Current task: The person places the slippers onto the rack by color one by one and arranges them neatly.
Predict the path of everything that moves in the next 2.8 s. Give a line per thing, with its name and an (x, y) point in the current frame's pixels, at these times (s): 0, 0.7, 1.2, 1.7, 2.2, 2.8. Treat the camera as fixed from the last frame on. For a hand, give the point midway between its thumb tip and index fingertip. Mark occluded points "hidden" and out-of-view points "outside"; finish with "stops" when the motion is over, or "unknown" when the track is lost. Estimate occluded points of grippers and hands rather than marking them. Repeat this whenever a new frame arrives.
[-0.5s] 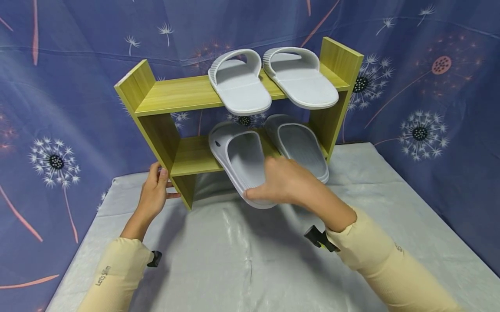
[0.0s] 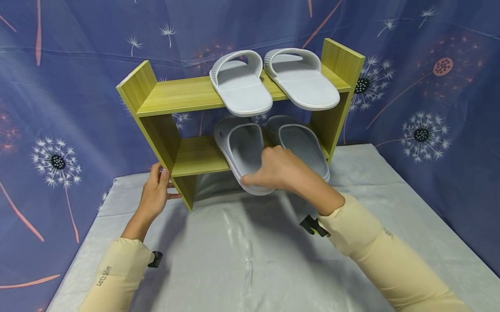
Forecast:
right hand: (257, 179) (254, 172) (255, 172) (253, 173) (259, 161) (287, 151)

